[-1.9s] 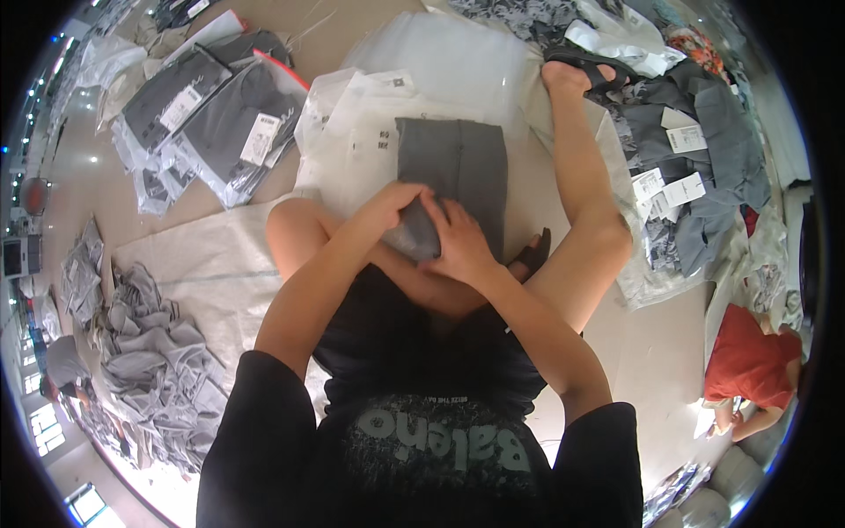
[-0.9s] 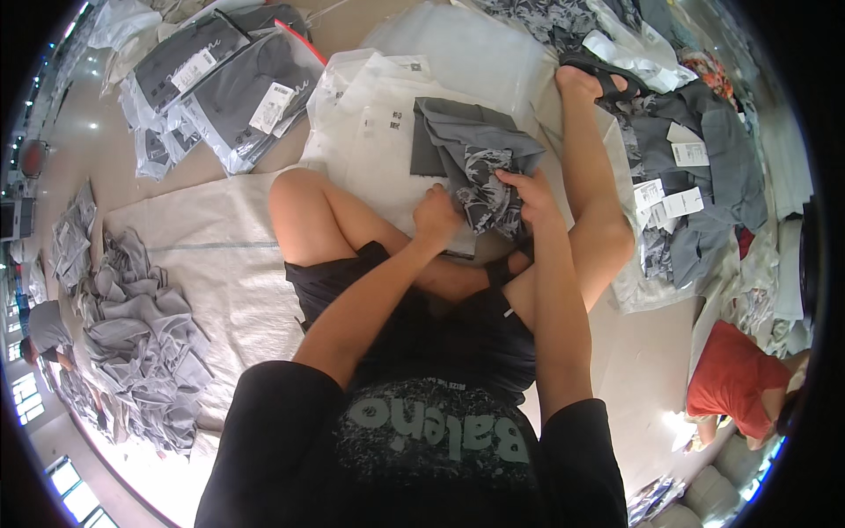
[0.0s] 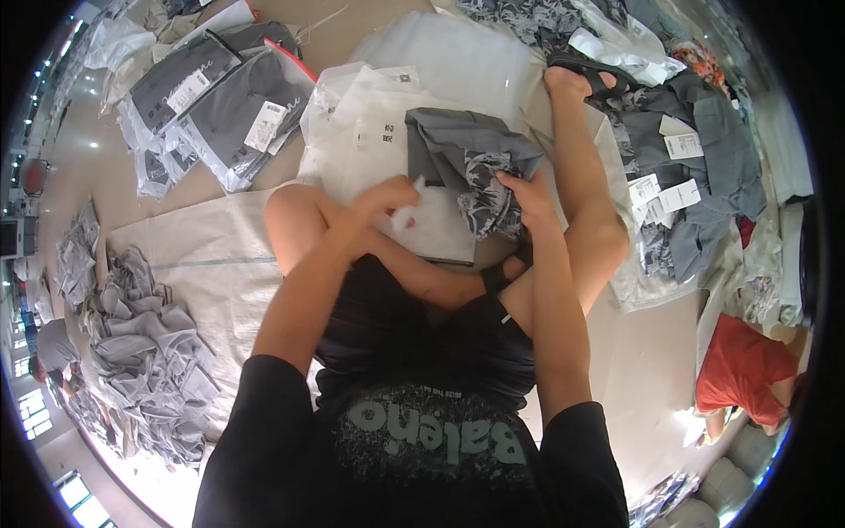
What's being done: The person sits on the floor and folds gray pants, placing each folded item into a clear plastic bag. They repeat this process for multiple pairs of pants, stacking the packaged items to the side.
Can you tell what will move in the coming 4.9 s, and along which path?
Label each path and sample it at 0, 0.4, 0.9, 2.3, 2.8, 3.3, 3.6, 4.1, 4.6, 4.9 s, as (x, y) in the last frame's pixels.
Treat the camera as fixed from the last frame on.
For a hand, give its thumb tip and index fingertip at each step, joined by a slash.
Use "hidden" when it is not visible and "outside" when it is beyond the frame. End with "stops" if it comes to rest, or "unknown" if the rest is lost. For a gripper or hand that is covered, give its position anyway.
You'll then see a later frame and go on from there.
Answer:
gray pants with patterned cuffs: (473, 161) (454, 179) (450, 181) (466, 167) (502, 149) (481, 183) (423, 205) (424, 224) (441, 206) (439, 196)
clear plastic zip bag: (380, 156) (380, 156) (380, 156) (380, 156) (380, 156) (413, 119) (514, 58) (452, 94) (451, 86) (453, 86)
left hand: (416, 200)/(411, 193) (396, 166)/(387, 181) (413, 173)/(408, 175) (476, 212)/(464, 188) (412, 179)/(416, 150) (403, 212)/(410, 204) (426, 186)/(439, 179) (391, 155)/(398, 149) (399, 155)/(406, 144) (386, 159)/(401, 146)
right hand: (501, 173)/(504, 163) (428, 228)/(425, 198) (472, 173)/(475, 154) (451, 176)/(481, 166) (505, 135)/(510, 131) (491, 178)/(485, 168) (440, 229)/(432, 194) (435, 240)/(430, 217) (447, 222)/(457, 209) (446, 208)/(456, 198)

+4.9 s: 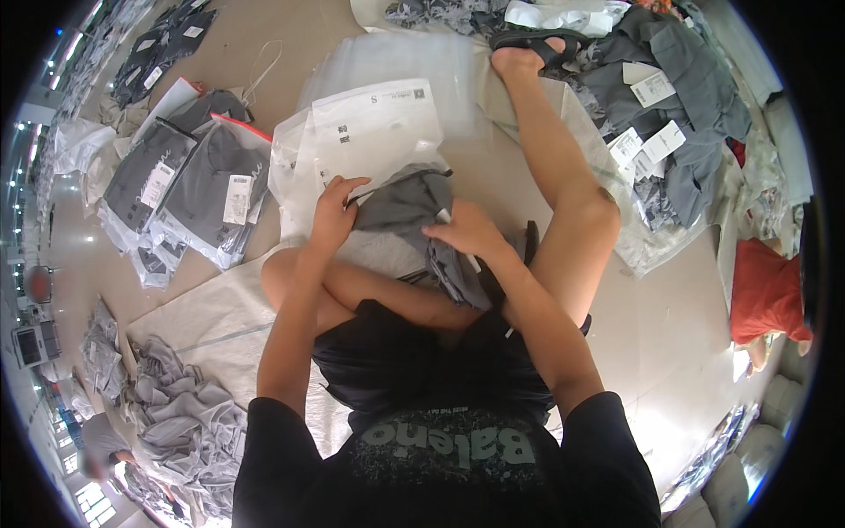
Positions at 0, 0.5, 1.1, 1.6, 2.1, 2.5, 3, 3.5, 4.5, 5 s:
gray pants with patterned cuffs: (420, 222) (418, 204) (415, 178) (411, 172) (404, 140) (398, 145) (369, 132) (380, 133) (357, 149) (364, 139)
clear plastic zip bag: (375, 139) (378, 110) (394, 103) (393, 131) (388, 128) (383, 138) (363, 127) (373, 131) (342, 164) (356, 149)
left hand: (359, 200)/(369, 184) (371, 205)/(371, 196) (379, 221)/(384, 208) (390, 231)/(390, 223) (388, 229)/(379, 225) (382, 225)/(376, 218) (368, 225)/(363, 221) (360, 212)/(354, 209) (412, 176)/(406, 164) (356, 174)/(358, 164)
right hand: (430, 233)/(438, 219) (419, 204)/(426, 193) (418, 184)/(415, 177) (409, 173)/(418, 171) (387, 147)/(443, 109) (404, 211)/(397, 176) (379, 199)/(370, 169) (450, 147)/(450, 142) (427, 167)/(423, 162) (457, 131)/(454, 128)

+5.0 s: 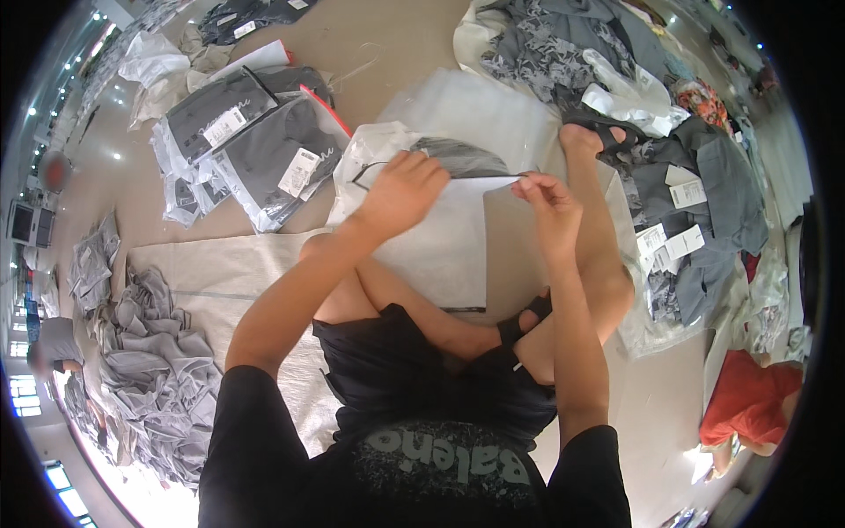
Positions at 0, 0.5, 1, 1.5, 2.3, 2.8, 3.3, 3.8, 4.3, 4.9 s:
gray pants with patterned cuffs: (449, 161) (483, 217) (471, 216) (306, 82) (283, 93) (269, 100) stops
clear plastic zip bag: (442, 166) (483, 222) (471, 219) (303, 82) (279, 95) (265, 103) stops
gray pants with patterned cuffs: (726, 187) (726, 187) (726, 187) (726, 187) (716, 166) (721, 42) (541, 46) (423, 230) (450, 200) (487, 215)
left hand: (434, 188)/(439, 180) (447, 235)/(439, 224) (442, 209)/(432, 218) (264, 84)/(268, 88) (367, 217)/(370, 216) (405, 185)/(409, 179) (349, 115)/(339, 103) (357, 237)/(354, 228) (422, 268)/(417, 261) (430, 209)/(411, 181)
right hand: (528, 182)/(525, 179) (538, 216)/(541, 196) (445, 230)/(449, 205) (516, 250)/(512, 235) (727, 206)/(723, 221) unknown

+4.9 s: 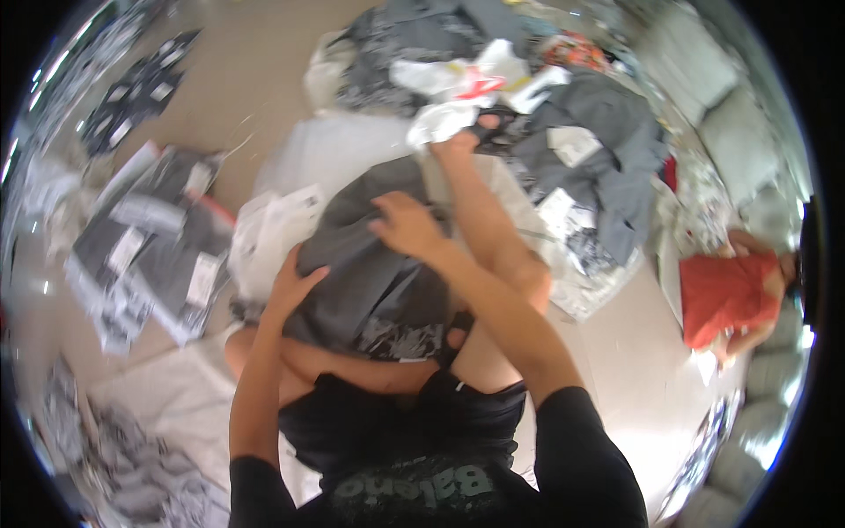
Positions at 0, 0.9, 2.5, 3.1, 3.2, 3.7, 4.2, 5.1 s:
gray pants with patterned cuffs: (370, 264) (187, 434) (249, 178) (306, 338) (305, 306) (236, 223) (254, 106) (319, 227)
left hand: (324, 270)/(299, 247) (271, 364)/(254, 336) (122, 166)/(120, 154) (224, 258)/(231, 255) (206, 253)/(209, 255) (78, 155)/(89, 172) unknown
right hand: (381, 225)/(380, 199) (424, 282)/(394, 250) outside (409, 103)/(411, 103) (452, 62)/(442, 60) (385, 3)/(399, 13) outside (524, 44)/(396, 18)

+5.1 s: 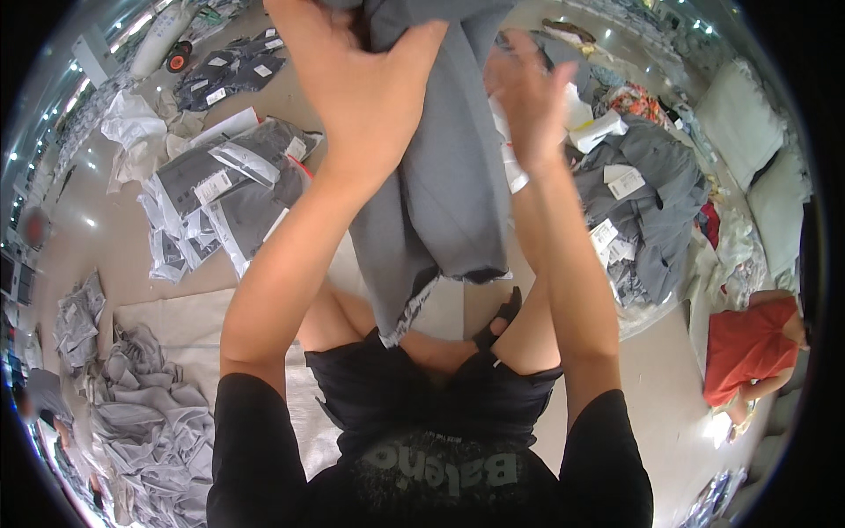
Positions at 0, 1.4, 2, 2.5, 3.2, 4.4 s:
gray pants with patterned cuffs: (436, 165) (421, 219) (422, 214) (433, 269) (430, 273) (442, 250)
left hand: (443, 8)/outside (436, 237)/(439, 228) (437, 237)/(439, 228) (430, 246)/(434, 245) (399, 255)/(381, 252) (434, 291)/(415, 286)
right hand: (572, 74)/(501, 50) (433, 262)/(431, 252) (432, 142)/(434, 144) (495, 283)/(479, 288) (464, 236)/(471, 227) (447, 262)/(446, 256)

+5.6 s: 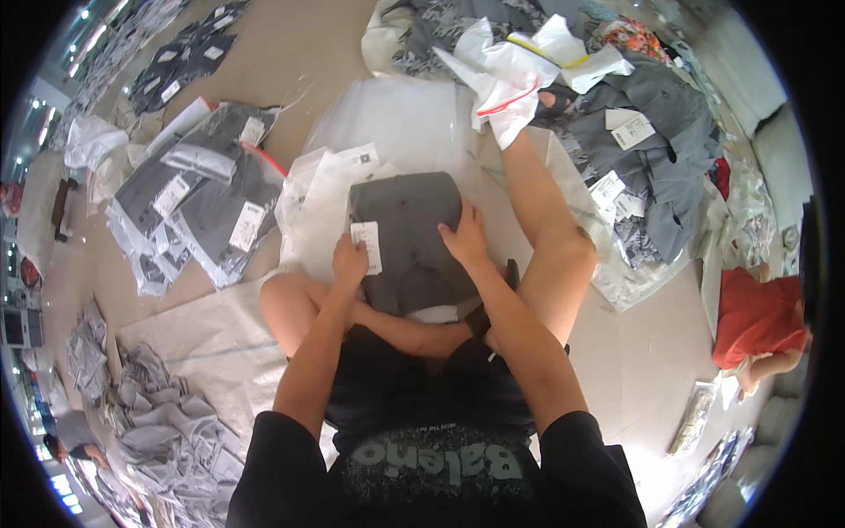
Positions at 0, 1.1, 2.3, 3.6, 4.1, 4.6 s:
gray pants with patterned cuffs: (409, 238) (409, 222) (464, 230) (393, 278) (424, 257) (401, 228)
clear plastic zip bag: (333, 224) (333, 224) (383, 221) (367, 192) (371, 199) (377, 153)
left hand: (365, 243)/(354, 236) (420, 250)/(402, 237) (387, 280)/(389, 272) (339, 227)/(338, 222) (387, 257)/(401, 244) (393, 261)/(390, 252)
right hand: (442, 225)/(460, 202) (395, 234)/(416, 230) (479, 225)/(472, 220) (415, 293)/(407, 278) (417, 264)/(428, 257) (406, 242)/(413, 222)

